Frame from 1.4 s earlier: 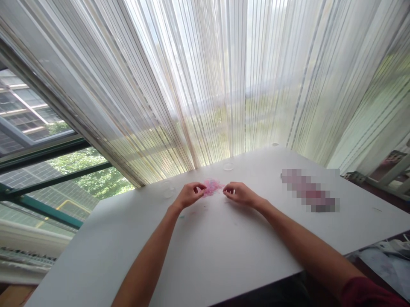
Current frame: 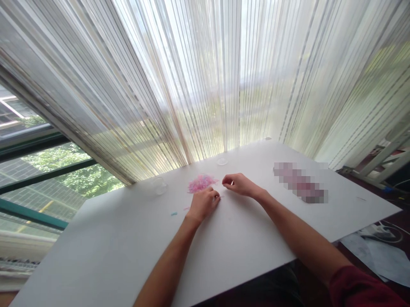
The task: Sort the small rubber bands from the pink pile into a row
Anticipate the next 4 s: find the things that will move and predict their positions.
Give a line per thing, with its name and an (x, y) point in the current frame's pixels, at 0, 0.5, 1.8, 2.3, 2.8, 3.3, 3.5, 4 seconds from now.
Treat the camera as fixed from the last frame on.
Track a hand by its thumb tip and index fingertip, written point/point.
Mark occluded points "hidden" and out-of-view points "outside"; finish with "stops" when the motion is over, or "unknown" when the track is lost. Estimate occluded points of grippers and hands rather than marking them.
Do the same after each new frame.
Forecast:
left hand: (219, 197)/(219, 199) (210, 200)/(209, 201) (185, 210)/(188, 210) (187, 209)/(188, 210) (195, 206)/(196, 207) (186, 210)/(187, 208) (187, 210)/(188, 211) (185, 207)/(185, 206)
right hand: (226, 185)/(223, 187) (228, 195)/(225, 196) (231, 196)/(230, 197) (227, 196)/(226, 196) (215, 201)/(214, 201) (223, 191)/(221, 193) (227, 195)/(225, 195) (226, 196)/(224, 197)

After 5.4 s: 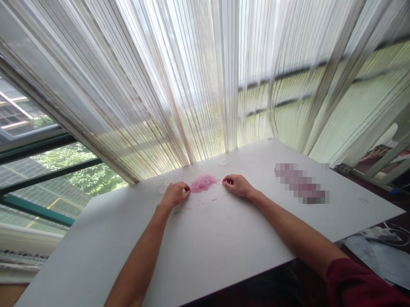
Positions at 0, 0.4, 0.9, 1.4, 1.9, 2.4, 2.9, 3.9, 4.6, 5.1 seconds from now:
light pink rubber band: (191, 190) (189, 191) (189, 194) (201, 205) (202, 205) (202, 206) (202, 205) (217, 183) (206, 201) (206, 201)
left hand: (188, 192)/(190, 193) (187, 192)/(188, 191) (187, 194)/(187, 195) (199, 206)/(199, 206) (199, 210)/(200, 206) (198, 209)/(200, 208) (198, 208)/(199, 207) (189, 207)/(190, 208) (202, 204)/(204, 202) (203, 205)/(204, 204)
right hand: (224, 183)/(223, 184) (224, 183)/(222, 184) (224, 182)/(223, 184) (207, 209)/(204, 203) (207, 206)/(206, 208) (207, 207)/(206, 207) (207, 205)/(206, 207) (219, 184)/(220, 186) (210, 202)/(210, 203) (211, 204)/(210, 206)

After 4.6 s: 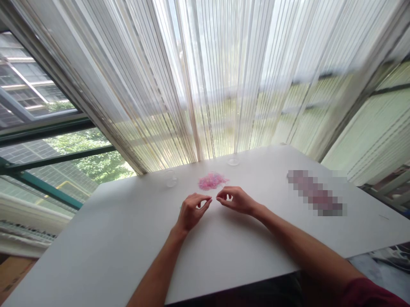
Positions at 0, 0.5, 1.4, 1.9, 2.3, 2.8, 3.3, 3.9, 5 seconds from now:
light pink rubber band: (215, 199) (214, 199) (224, 187) (223, 189) (223, 190) (213, 201) (217, 199) (226, 192) (225, 199)
left hand: (210, 202)/(212, 200) (211, 202)/(212, 201) (194, 202)/(196, 201) (194, 203)/(195, 203) (206, 205)/(207, 205) (209, 203)/(209, 203) (206, 204)/(207, 199) (205, 203)/(206, 202) (205, 202)/(206, 204)
right hand: (219, 200)/(218, 202) (219, 202)/(218, 204) (227, 189)/(225, 192) (226, 191)/(225, 194) (226, 192)/(224, 195) (216, 206)/(214, 205) (220, 201)/(218, 203) (229, 193)/(226, 195) (231, 199)/(230, 202)

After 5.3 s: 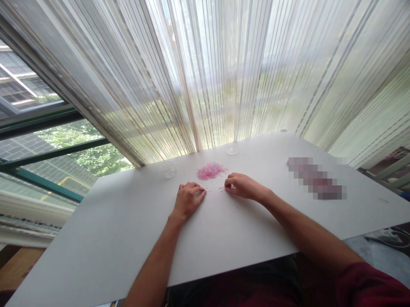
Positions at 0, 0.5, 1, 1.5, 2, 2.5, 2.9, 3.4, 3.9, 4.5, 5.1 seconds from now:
left hand: (204, 191)/(205, 193) (204, 192)/(205, 193) (204, 192)/(205, 193) (204, 192)/(205, 193) (198, 186)/(198, 189) (194, 183)/(195, 182) (205, 171)/(207, 167) (203, 169)/(205, 171) (204, 167)/(204, 168) (216, 182)/(216, 181) (210, 203)/(211, 204)
right hand: (229, 188)/(230, 193) (227, 186)/(226, 189) (227, 187)/(226, 189) (228, 183)/(223, 183) (223, 188)/(219, 190) (231, 172)/(228, 173) (234, 168)/(231, 169) (232, 171)/(229, 172) (231, 172)/(227, 174) (220, 182)/(216, 182) (222, 198)/(219, 198)

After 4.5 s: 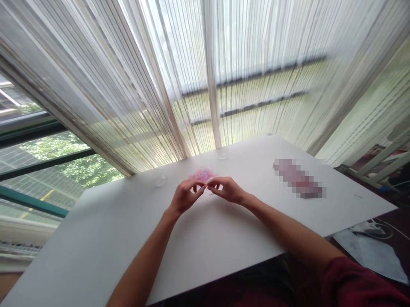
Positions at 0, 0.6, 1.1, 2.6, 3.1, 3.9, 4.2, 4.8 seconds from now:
pink rubber band: hidden hidden (203, 207) (209, 189) (208, 192) (208, 192) (213, 192) (211, 194)
left hand: (205, 188)/(205, 187) (200, 209)/(201, 211) (201, 209)/(203, 210) (190, 201)/(192, 202) (187, 198)/(188, 197) (197, 202)/(199, 200) (196, 204)/(197, 203) (196, 204)/(197, 204)
right hand: (209, 188)/(206, 188) (211, 203)/(208, 204) (208, 209)/(206, 210) (213, 190)/(211, 193) (211, 194)/(209, 196) (211, 195)/(210, 197) (217, 190)/(216, 192) (217, 194)/(214, 195)

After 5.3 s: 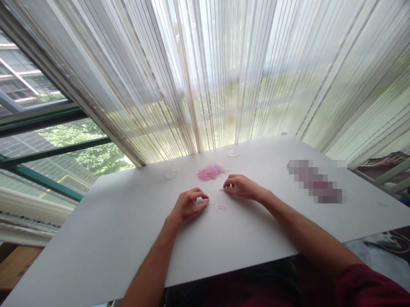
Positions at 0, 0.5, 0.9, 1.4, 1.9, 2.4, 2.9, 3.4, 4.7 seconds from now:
pink rubber band: (222, 207) (222, 207) (222, 207) (222, 207) (222, 207) (222, 207) (222, 207) (222, 208) (219, 196)
pale yellow rubber band: (211, 204) (211, 204) (211, 204) (211, 203) (211, 203) (207, 198) (213, 198) (237, 184) (233, 187)
left hand: (206, 201)/(209, 202) (206, 201)/(208, 202) (206, 204)/(207, 203) (207, 204)/(208, 207) (208, 204)/(210, 206) (205, 199)/(205, 201) (211, 201)/(211, 203) (218, 210)/(220, 210) (219, 203)/(218, 198)
right hand: (226, 190)/(224, 191) (225, 190)/(222, 189) (228, 184)/(225, 186) (235, 184)/(233, 185) (237, 187)/(236, 189) (233, 183)/(232, 185) (219, 199)/(216, 200) (242, 184)/(240, 186) (236, 187)/(234, 189)

